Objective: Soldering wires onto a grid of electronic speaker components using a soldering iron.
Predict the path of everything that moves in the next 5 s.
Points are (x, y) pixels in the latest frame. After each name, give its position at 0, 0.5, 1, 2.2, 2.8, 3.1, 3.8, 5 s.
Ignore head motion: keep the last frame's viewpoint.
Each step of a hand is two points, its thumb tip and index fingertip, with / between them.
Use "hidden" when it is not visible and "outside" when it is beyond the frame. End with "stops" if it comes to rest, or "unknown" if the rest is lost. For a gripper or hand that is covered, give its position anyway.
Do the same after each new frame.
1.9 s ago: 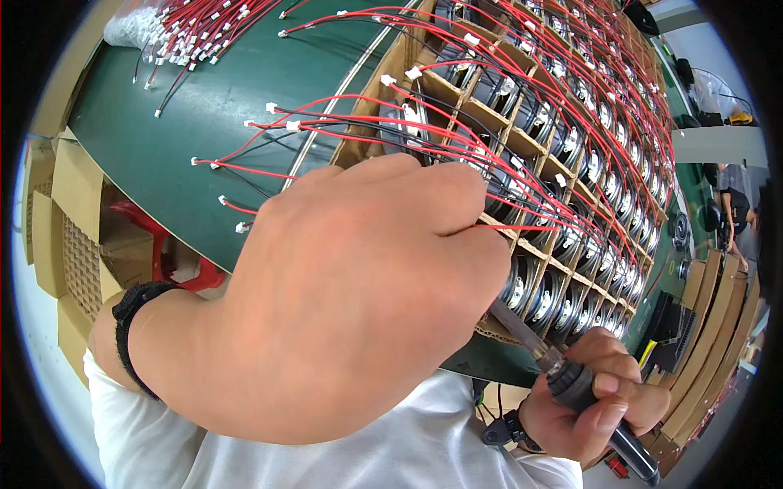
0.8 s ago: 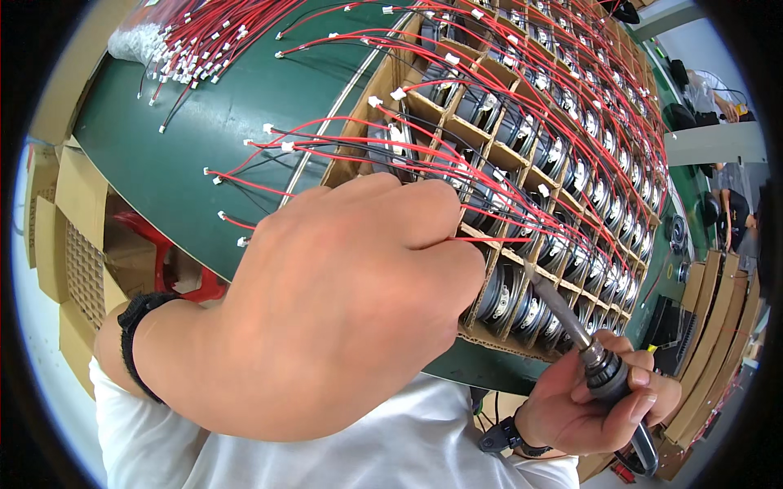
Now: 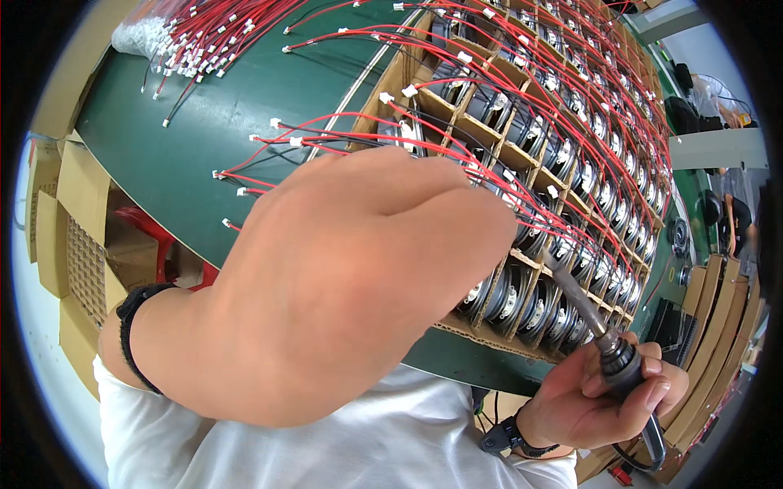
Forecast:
soldering iron: (617, 355) (577, 365) (576, 360) (658, 315) (651, 322) (615, 355) (567, 366) (599, 359)
left hand: (433, 259)/(453, 257) (425, 267)/(447, 260) (425, 266)/(445, 263) (422, 271)/(448, 266) (420, 271)/(446, 266) (421, 271)/(445, 269) stops
right hand: (659, 387)/(645, 381) (637, 384)/(617, 379) (636, 376)/(624, 381) (686, 362)/(677, 330) (683, 357)/(669, 330) (664, 380)/(646, 362) (610, 399)/(612, 370) (650, 388)/(640, 375)

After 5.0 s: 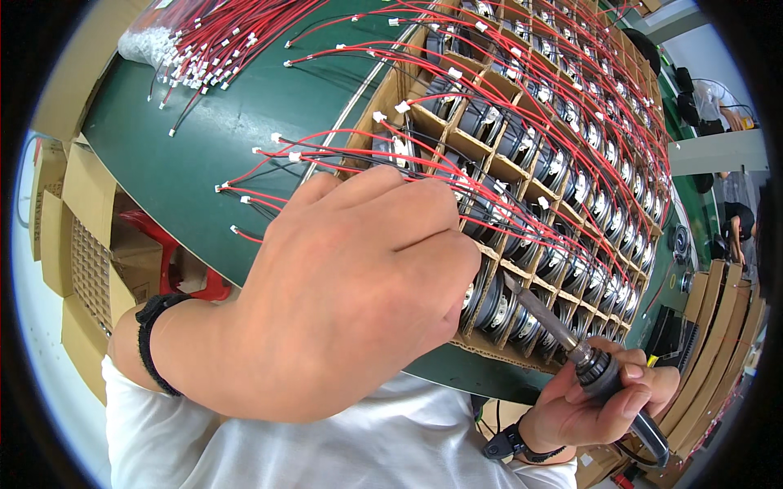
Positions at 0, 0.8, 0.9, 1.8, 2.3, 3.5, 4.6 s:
soldering iron: (593, 367) (613, 352) (612, 351) (607, 346) (617, 354) (591, 378) (574, 388)
red and black wire with white connector: (269, 205) (341, 246) stops
red and black wire with white connector: hidden hidden hidden hidden (217, 2) hidden (516, 267)
left hand: (412, 282)/(441, 280) (315, 19)/(311, 23) (307, 8)/(301, 13) (314, 4)/(300, 8) outside (440, 300)/(471, 298) (447, 305)/(467, 295)
right hand: (644, 396)/(635, 383) (656, 369)/(633, 365) (655, 366)/(633, 363) (651, 365)/(633, 360) (656, 388)/(643, 368) (644, 385)/(628, 390) (615, 416)/(615, 407)

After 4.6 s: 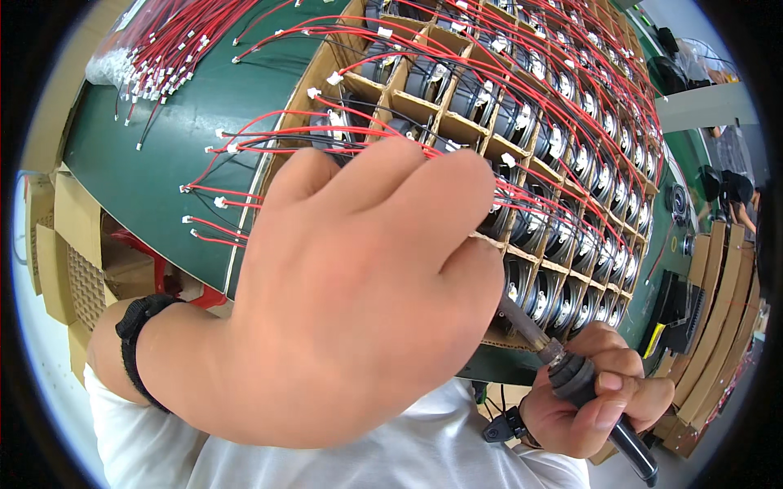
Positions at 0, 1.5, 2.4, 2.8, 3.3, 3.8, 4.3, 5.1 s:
soldering iron: (568, 372) (584, 373) (623, 356) (624, 351) (623, 349) (626, 344) (615, 354) (591, 372)
red and black wire with white connector: (487, 238) (472, 221) (471, 230) (467, 229) (465, 232) (464, 250) (461, 274) hidden
left hand: (414, 287)/(431, 274) (407, 279)/(431, 272) (399, 286)/(429, 280) (403, 284)/(434, 278) (407, 285)/(440, 276) (394, 196)/(424, 155) (386, 319)/(437, 326) (405, 315)/(432, 308)
right hand: (616, 404)/(617, 391) (631, 392)/(632, 383) (676, 387)/(650, 374) (681, 381)/(653, 367) (680, 378)/(657, 367) (680, 370)/(655, 358) (675, 372)/(650, 367) (653, 380)/(632, 384)

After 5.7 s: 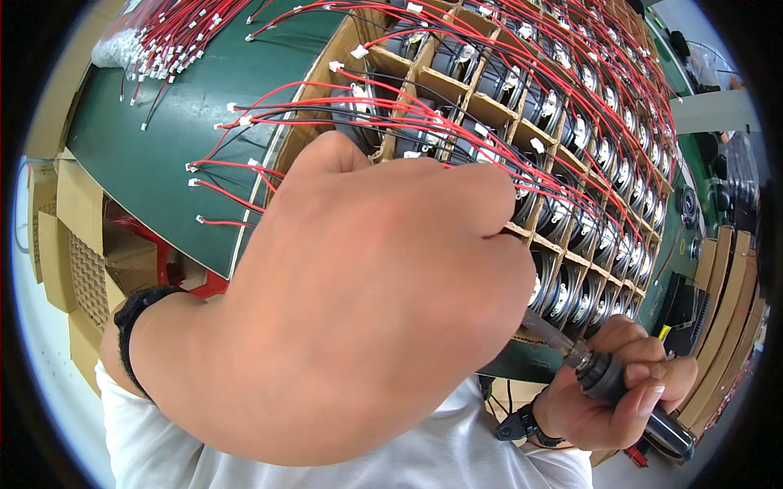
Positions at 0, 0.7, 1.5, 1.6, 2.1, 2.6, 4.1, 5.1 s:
soldering iron: (596, 370) (585, 383) (617, 371) (618, 370) (623, 368) (623, 363) (573, 356) (607, 267)
left hand: (445, 296)/(471, 302) (452, 279)/(458, 297) (466, 276)/(489, 296) (442, 279)/(469, 295) (415, 299)/(437, 298) (374, 254)/(428, 223) (394, 245)/(414, 236) (400, 325)/(442, 338)
right hand: (653, 386)/(638, 385) (626, 417)/(625, 396) (670, 390)/(644, 397) (670, 389)/(644, 396) (679, 385)/(649, 386) (678, 380)/(651, 380) (638, 390)/(628, 376) (520, 344)/(542, 345)

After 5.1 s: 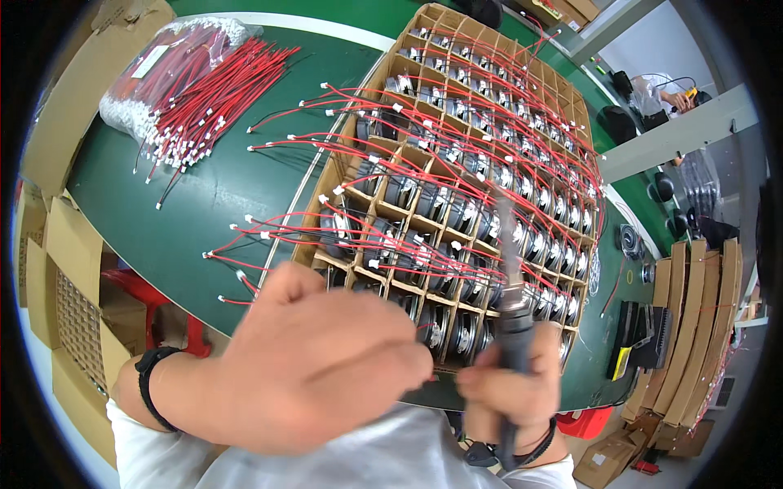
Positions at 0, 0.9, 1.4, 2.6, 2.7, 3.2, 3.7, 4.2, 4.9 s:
soldering iron: (514, 315) (506, 376) (502, 375) (520, 373) (526, 370) (534, 371) (576, 355) (611, 330) (596, 330)
red and black wire with white connector: hidden (418, 338) (420, 337) (424, 335) (424, 335) (421, 338) (417, 336) (403, 327) hidden
left hand: (373, 364)/(398, 367) (355, 325)/(375, 323) (358, 324)/(375, 321) (361, 321)/(377, 320) (361, 322)/(377, 320) (357, 324)/(373, 324) (361, 322)/(377, 321) (381, 323)/(381, 322) (198, 96)/(189, 94)
right hand: (457, 373)/(472, 372) (547, 391)/(558, 380) (544, 389)/(557, 377) (559, 389)/(568, 376) (562, 389)/(571, 376) (574, 388)/(580, 373) (613, 385)/(605, 364) (635, 353)/(627, 339) (594, 345)/(600, 332)

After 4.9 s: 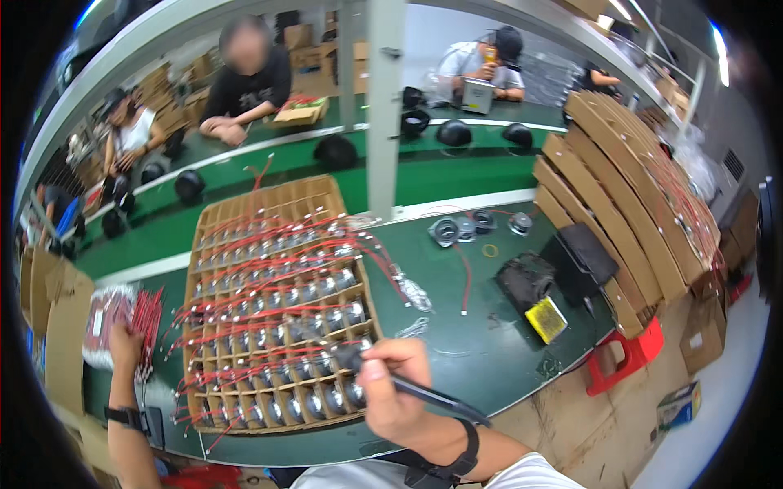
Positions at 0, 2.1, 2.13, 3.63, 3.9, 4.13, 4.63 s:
soldering iron: (357, 357) (340, 380) (340, 383) (351, 427) (345, 430) (334, 434) (325, 435)
red and black wire with white connector: hidden (303, 443) (305, 446) (281, 391) stops
left hand: (136, 335)/(131, 335) (298, 454)/(298, 445) (301, 457)/(301, 449) (273, 425)/(269, 420) stops
right hand: (366, 368)/(372, 354) (316, 447)/(342, 416) (317, 453)/(342, 424) (347, 425)/(375, 423) (344, 434)/(366, 426) (332, 444)/(354, 433) (319, 450)/(345, 435)

